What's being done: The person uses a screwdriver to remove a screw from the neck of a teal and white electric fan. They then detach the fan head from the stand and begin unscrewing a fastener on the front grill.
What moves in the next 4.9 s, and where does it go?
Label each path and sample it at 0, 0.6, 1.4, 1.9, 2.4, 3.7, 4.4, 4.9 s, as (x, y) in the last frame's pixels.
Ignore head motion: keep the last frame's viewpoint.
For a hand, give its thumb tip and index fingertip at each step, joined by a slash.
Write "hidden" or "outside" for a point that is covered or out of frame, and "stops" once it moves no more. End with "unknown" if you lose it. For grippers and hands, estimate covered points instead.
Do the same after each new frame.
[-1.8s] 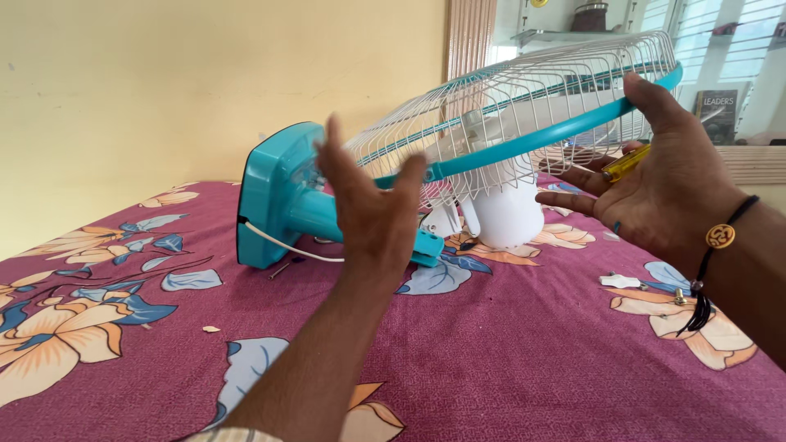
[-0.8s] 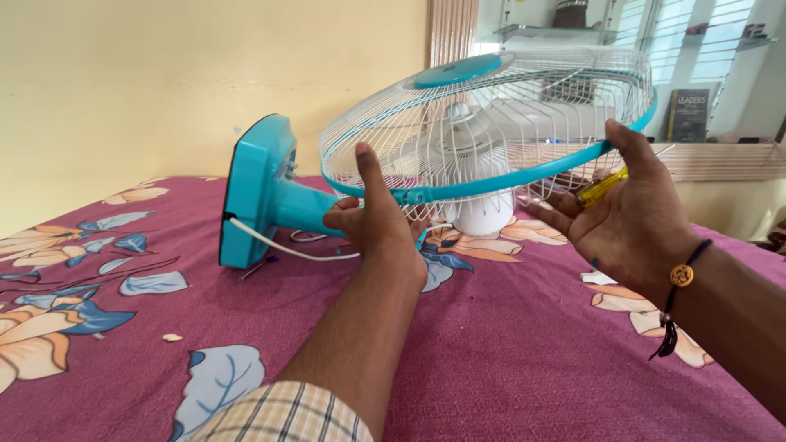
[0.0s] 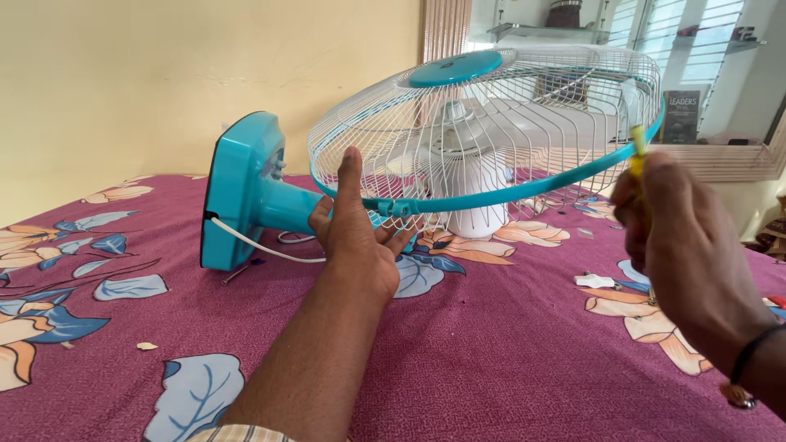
yellow-handled screwdriver: (639, 157) (521, 201) (466, 215) (463, 214) (454, 228) (449, 229) stops
left hand: (354, 153)/(327, 201) (339, 149)/(343, 194) (339, 151)/(358, 203) (364, 128)/(366, 179) (360, 134)/(366, 182) (355, 137)/(374, 181) (355, 137)/(374, 184) (361, 137)/(371, 188)
right hand: (663, 158)/(620, 211) (539, 225)/(537, 223) (493, 211)/(486, 235) (489, 211)/(474, 226) (478, 242)/(474, 275) (468, 237)/(464, 240) (469, 215)/(462, 231) (467, 209)/(466, 246)

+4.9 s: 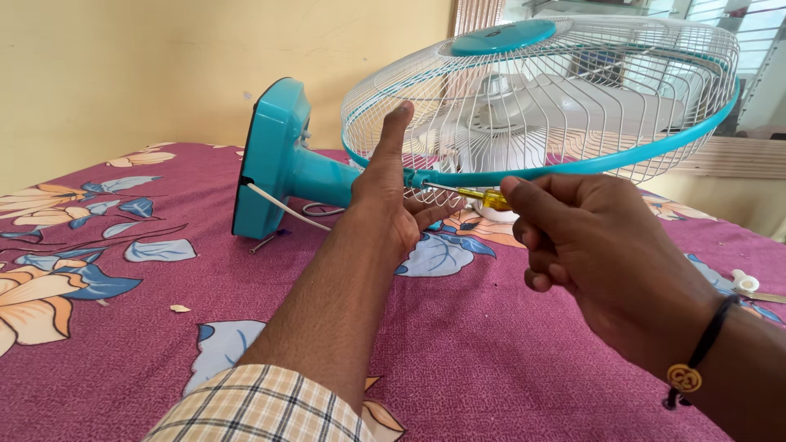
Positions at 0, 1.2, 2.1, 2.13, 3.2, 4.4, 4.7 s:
right hand: (517, 185)/(510, 224) (503, 211)/(497, 193) (529, 209)/(520, 232) (524, 206)/(515, 228) (491, 205)/(495, 213) (520, 200)/(514, 236) (510, 197)/(497, 230)

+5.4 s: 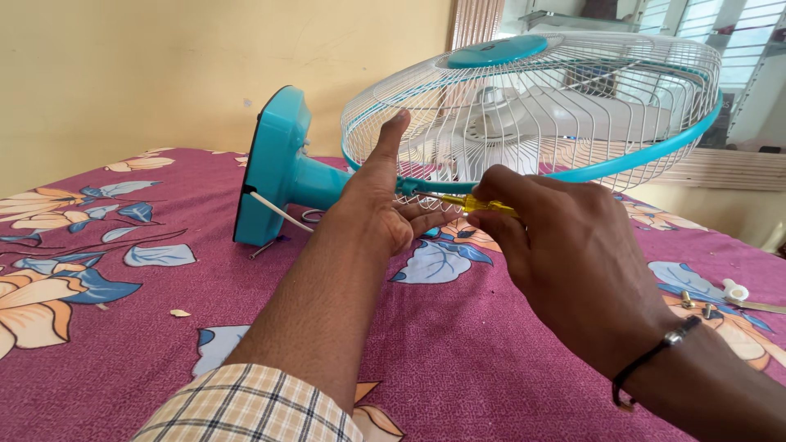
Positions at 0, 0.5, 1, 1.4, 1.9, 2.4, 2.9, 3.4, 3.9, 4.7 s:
yellow-handled screwdriver: (474, 204) (499, 197) (486, 220) (484, 213) (476, 208) (476, 202) (496, 188) (480, 194) (469, 197) (469, 193)
left hand: (401, 108)/(404, 174) (405, 106)/(407, 170) (401, 107)/(406, 170) (402, 105)/(405, 172) (401, 107)/(409, 171) (403, 104)/(411, 169) (372, 142)/(390, 179) (381, 152)/(389, 173) stops
right hand: (470, 209)/(482, 202) (511, 216)/(504, 197) (527, 224)/(502, 255) (520, 212)/(489, 244) (485, 208)/(468, 215) (501, 220)/(482, 190) (513, 208)/(507, 180) (502, 194)/(498, 205) (492, 190)/(489, 212) (489, 197)/(487, 209)

